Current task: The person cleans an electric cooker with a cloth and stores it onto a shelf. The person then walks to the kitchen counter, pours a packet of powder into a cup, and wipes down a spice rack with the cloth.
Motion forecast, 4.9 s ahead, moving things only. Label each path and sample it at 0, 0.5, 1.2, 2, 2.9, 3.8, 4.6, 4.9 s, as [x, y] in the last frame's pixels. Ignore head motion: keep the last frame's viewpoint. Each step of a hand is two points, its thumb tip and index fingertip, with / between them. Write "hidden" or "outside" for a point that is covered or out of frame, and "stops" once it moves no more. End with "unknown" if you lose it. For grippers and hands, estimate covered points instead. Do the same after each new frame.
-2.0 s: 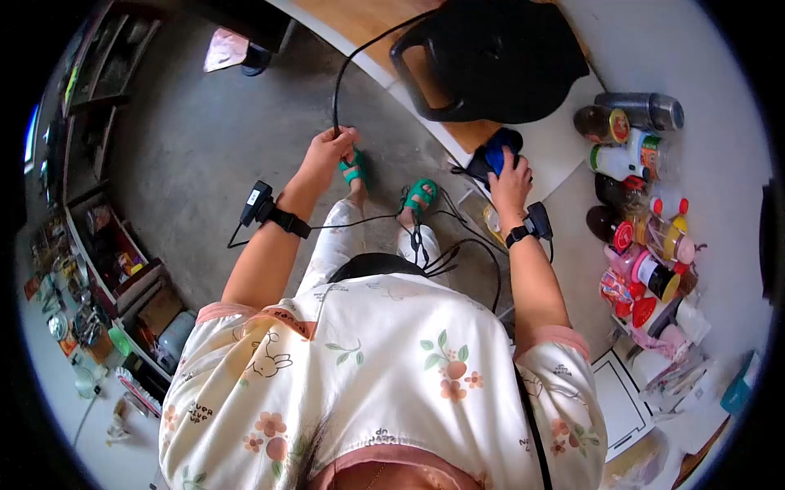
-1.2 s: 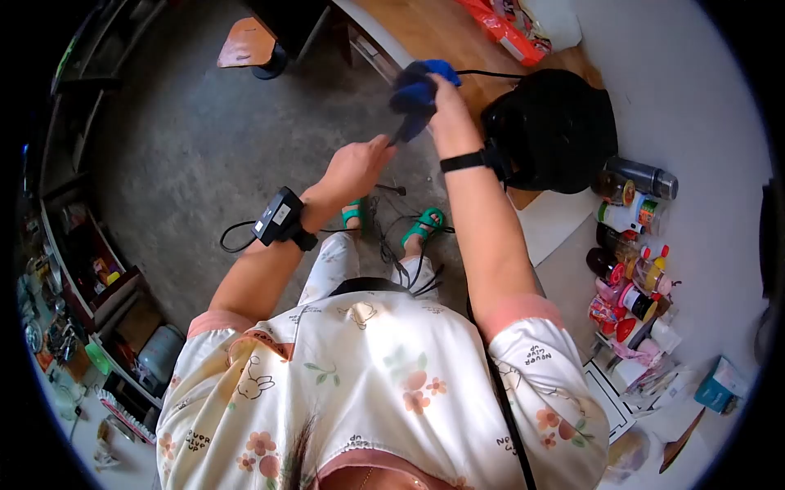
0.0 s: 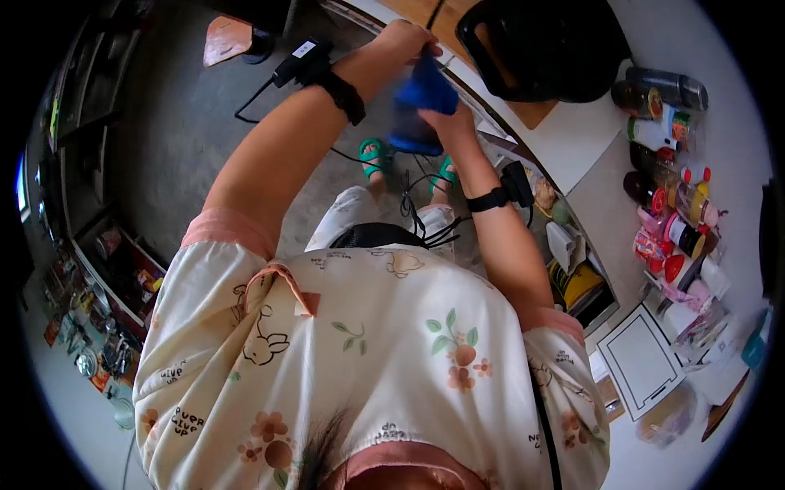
black electric cooker: [543, 47] [543, 47] [543, 47] [546, 35] [538, 76] [335, 136] [430, 47] [443, 46]
black power cord: [433, 20] [495, 121] [658, 155] [562, 117] [566, 177] [353, 177] [384, 35] [409, 27]
blue and grey cloth: [422, 108] [503, 220] [690, 253] [609, 3] [631, 151] [565, 152] stops
left hand: [431, 27]/[436, 38] outside [501, 69]/[494, 85] [504, 67]/[499, 64] [468, 143]/[467, 129] [320, 183]/[320, 171] [438, 60]/[430, 57] [460, 54]/[445, 55]
right hand: [417, 116]/[425, 101] [503, 223]/[511, 215] [696, 250]/[704, 240] [632, 12]/outside [637, 151]/[641, 138] [561, 145]/[566, 134] stops

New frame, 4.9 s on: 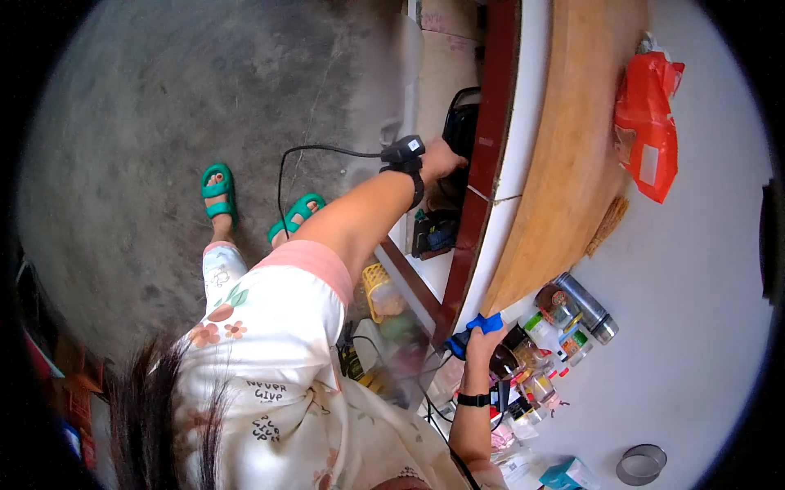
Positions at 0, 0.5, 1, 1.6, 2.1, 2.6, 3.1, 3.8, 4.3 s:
black electric cooker: [461, 141] [455, 159] hidden hidden hidden hidden hidden hidden hidden
black power cord: [462, 92] [432, 156] hidden hidden hidden hidden hidden hidden hidden
blue and grey cloth: [475, 333] [447, 350] hidden hidden hidden hidden hidden hidden hidden
left hand: [463, 162]/[441, 142] [270, 205]/[272, 201] unknown
right hand: [478, 328]/[496, 317] [456, 338]/[462, 330] unknown

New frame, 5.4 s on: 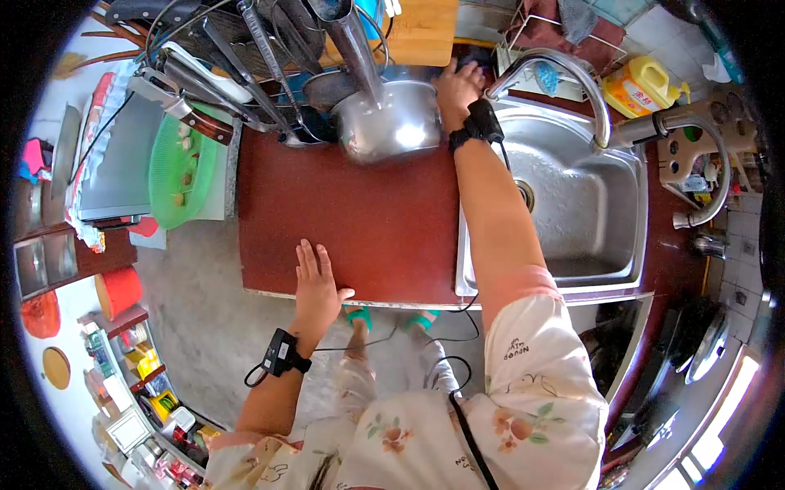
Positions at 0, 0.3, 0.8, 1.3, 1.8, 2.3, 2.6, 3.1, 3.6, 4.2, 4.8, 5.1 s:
blue and grey cloth: [466, 66] [418, 188] [492, 286] [639, 294] [664, 200] [662, 300] [654, 307] [673, 278] stops
yellow plastic cup with blue spoon: hidden hidden hidden hidden hidden hidden hidden hidden hidden [708, 259] [687, 256] [683, 245]
round yellow lid: hidden hidden hidden hidden hidden hidden hidden hidden hidden [712, 249] [681, 231] [671, 244]
left hand: [350, 291]/[319, 245] [350, 290]/[317, 246] [349, 291]/[320, 246] [369, 298]/[343, 260] [494, 309]/[467, 275] [498, 314]/[465, 277] [511, 308]/[484, 285] [630, 292]/[623, 272] [677, 287]/[673, 266] [708, 286]/[719, 239] [683, 279]/[694, 236] [681, 268]/[688, 229]
right hand: [437, 80]/[455, 59] [410, 165]/[420, 135] [504, 309]/[503, 287] [636, 304]/[648, 296] [654, 208]/[661, 202] [656, 308]/[663, 298] [667, 306]/[671, 297] unknown

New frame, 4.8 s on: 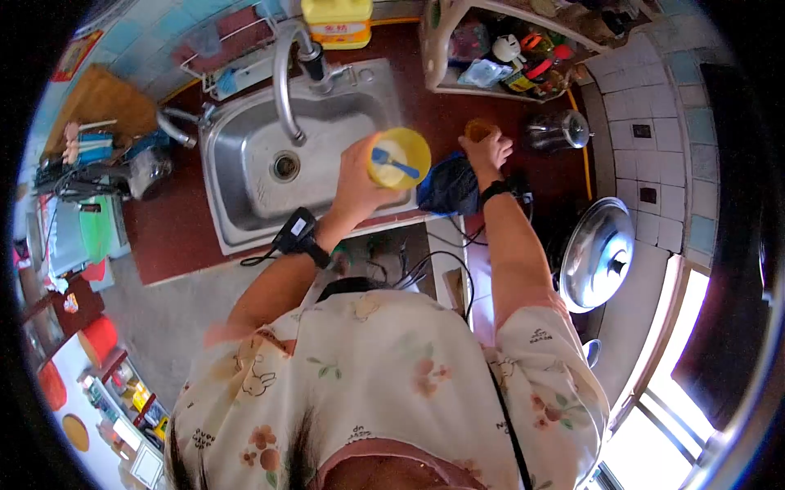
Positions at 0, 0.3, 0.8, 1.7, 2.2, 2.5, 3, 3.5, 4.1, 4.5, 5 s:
yellow plastic cup with blue spoon: [399, 159] [416, 151] [436, 138] stops
round yellow lid: [480, 131] [470, 151] stops
white and blue powder packet: [483, 75] [483, 75] [474, 74] [455, 129] [444, 133] [440, 133] [448, 128] [444, 127] [452, 121] stops
left hand: [399, 187]/[380, 135] [419, 175]/[405, 128] [436, 152]/[426, 109] [400, 182]/[396, 161] [446, 153]/[456, 162] [453, 153]/[454, 158] [458, 150]/[459, 155] [421, 124]/[418, 102] [430, 122]/[429, 109] [433, 125]/[431, 115] [438, 130]/[427, 119]
right hand: [458, 141]/[499, 128] [472, 110]/[501, 98] [486, 81]/[493, 81] [470, 112]/[476, 111] [453, 110]/[460, 109] [450, 114]/[457, 107] [461, 129]/[464, 130] [466, 124]/[464, 117] [462, 126]/[462, 109] stops

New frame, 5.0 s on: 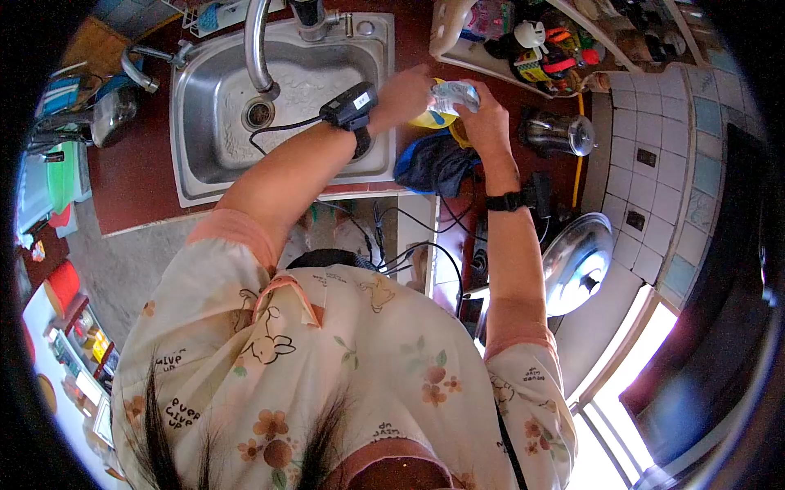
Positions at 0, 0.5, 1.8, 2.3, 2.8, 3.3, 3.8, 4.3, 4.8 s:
right hand: [460, 101]/[463, 85] [456, 106]/[461, 93] [460, 100]/[467, 95] [456, 111]/[467, 103] [446, 118]/[460, 111] [457, 107]/[479, 90] [464, 103]/[471, 101] stops

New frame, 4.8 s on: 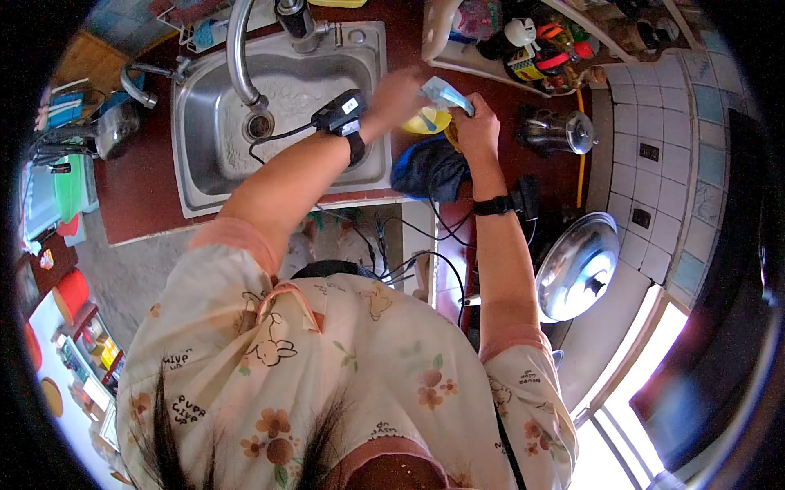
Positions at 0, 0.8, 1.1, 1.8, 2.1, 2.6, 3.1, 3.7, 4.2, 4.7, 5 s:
left hand: [433, 102]/[423, 83] [423, 100]/[419, 87] [421, 106]/[418, 89] [425, 104]/[420, 92] [424, 103]/[413, 93] [419, 103]/[410, 92] [418, 100]/[413, 89] [418, 97]/[412, 88] [404, 95]/[405, 86] stops
right hand: [453, 106]/[463, 105] [464, 112]/[471, 104] [460, 111]/[467, 101] [449, 101]/[463, 96] [449, 102]/[461, 101] [449, 104]/[461, 102] [454, 107]/[464, 105] [462, 112]/[468, 106] [459, 119]/[459, 107] [471, 125]/[478, 114] [469, 126]/[476, 119]

